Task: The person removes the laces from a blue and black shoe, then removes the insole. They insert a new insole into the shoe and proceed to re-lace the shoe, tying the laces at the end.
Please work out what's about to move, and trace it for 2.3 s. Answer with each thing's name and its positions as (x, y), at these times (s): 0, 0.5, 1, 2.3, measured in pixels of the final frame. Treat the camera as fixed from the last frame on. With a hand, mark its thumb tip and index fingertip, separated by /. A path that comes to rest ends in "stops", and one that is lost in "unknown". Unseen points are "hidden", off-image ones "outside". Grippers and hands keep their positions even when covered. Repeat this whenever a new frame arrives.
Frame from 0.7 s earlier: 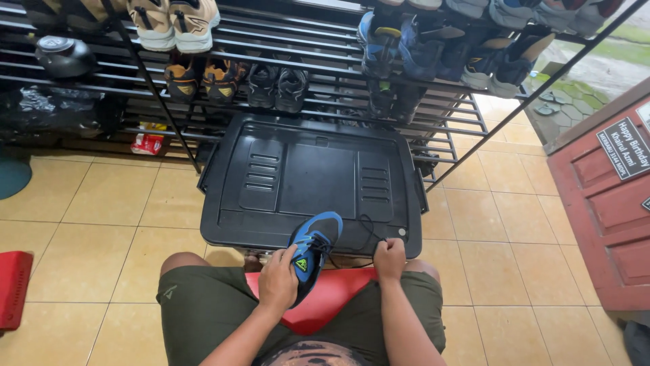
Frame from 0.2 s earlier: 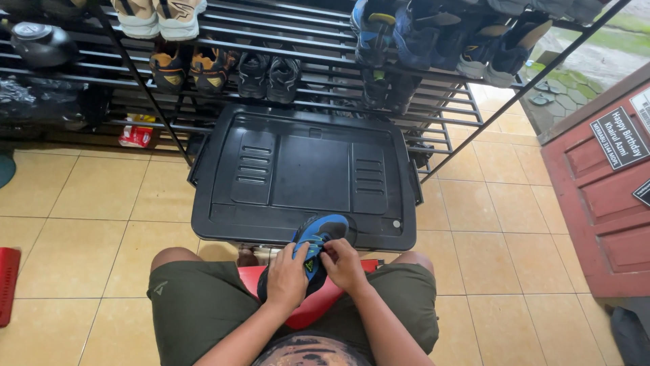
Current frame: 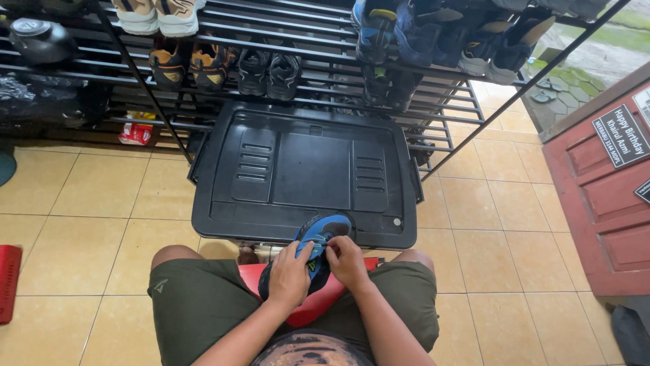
right hand: (328, 249)/(328, 248) (342, 244)/(344, 249) (329, 244)/(326, 240) (335, 246)/(331, 233)

